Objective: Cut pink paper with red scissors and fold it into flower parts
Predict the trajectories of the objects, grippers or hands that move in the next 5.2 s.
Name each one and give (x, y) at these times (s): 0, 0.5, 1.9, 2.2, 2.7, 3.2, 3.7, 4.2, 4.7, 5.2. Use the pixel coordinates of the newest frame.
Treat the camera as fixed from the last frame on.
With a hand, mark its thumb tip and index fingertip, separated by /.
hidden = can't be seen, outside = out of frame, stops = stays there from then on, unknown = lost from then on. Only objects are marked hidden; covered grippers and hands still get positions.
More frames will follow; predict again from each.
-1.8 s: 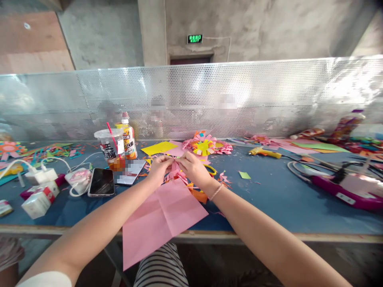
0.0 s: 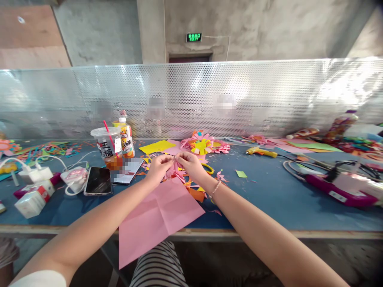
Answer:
left hand: (174, 160)/(176, 161) (175, 159)/(175, 160) (170, 153)/(167, 155) (174, 157)/(171, 155) (177, 159)/(176, 162) (178, 160)/(176, 162) (175, 160)/(175, 160) (173, 158)/(173, 155) stops

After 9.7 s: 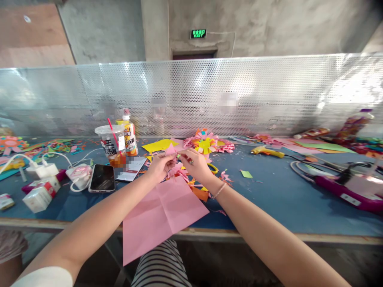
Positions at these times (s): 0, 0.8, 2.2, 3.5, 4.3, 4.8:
left hand: (176, 155)/(175, 155) (179, 159)/(178, 159) (174, 155)/(173, 154) (175, 154)/(174, 155) (179, 156)/(180, 161) (178, 155)/(181, 161)
right hand: (182, 157)/(177, 154) (184, 159)/(179, 158) (181, 162)/(173, 159) (185, 154)/(180, 155) (179, 157)/(183, 165) (185, 153)/(187, 161)

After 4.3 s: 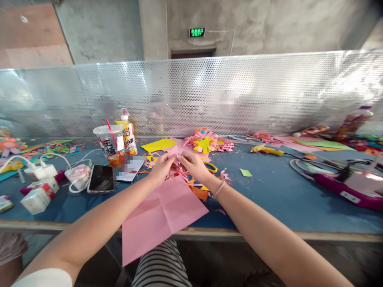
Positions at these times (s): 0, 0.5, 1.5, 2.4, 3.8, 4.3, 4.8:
right hand: (179, 157)/(182, 164) (184, 153)/(186, 161) (183, 157)/(180, 159) (181, 156)/(180, 155) (182, 155)/(182, 156) stops

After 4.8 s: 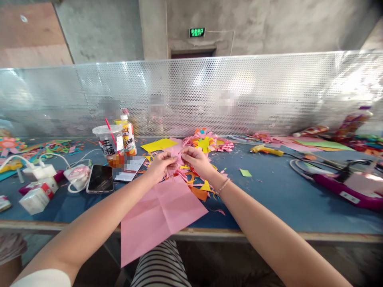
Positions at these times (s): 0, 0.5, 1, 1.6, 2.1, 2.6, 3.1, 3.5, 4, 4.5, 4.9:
right hand: (182, 155)/(182, 156) (181, 156)/(181, 156) (182, 159)/(180, 158) (183, 157)/(181, 159) (182, 157)/(177, 157) (182, 158)/(174, 154) (183, 161)/(174, 155) (185, 160)/(176, 154) (184, 162)/(176, 158) (184, 159)/(177, 156) (180, 155)/(183, 164)

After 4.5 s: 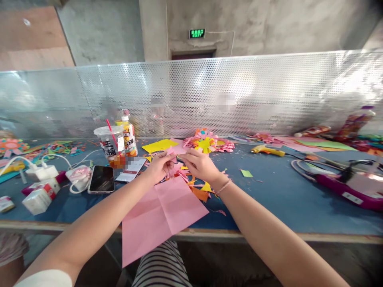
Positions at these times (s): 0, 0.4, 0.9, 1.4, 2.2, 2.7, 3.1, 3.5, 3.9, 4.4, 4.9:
small folded pink paper: (173, 154) (175, 155) (176, 154) (177, 161) (179, 161) (176, 158) (177, 158) (177, 159) (175, 157) (177, 159) (177, 161)
left hand: (175, 155)/(173, 156) (177, 157)/(176, 158) (179, 160)/(178, 160) (175, 153)/(179, 162) (179, 157)/(180, 164) (171, 152)/(174, 158) (177, 156)/(176, 154) (179, 157)/(177, 159) (175, 156)/(173, 155) (180, 160)/(180, 159) (181, 164)/(181, 162)
right hand: (185, 159)/(178, 157) (181, 156)/(184, 164) (178, 158)/(183, 166) (181, 160)/(186, 167) (181, 157)/(187, 166) (185, 161)/(179, 161) (185, 153)/(180, 151) (180, 160)/(182, 163) (179, 160)/(179, 164) (178, 159)/(177, 159) (178, 162)/(180, 160)

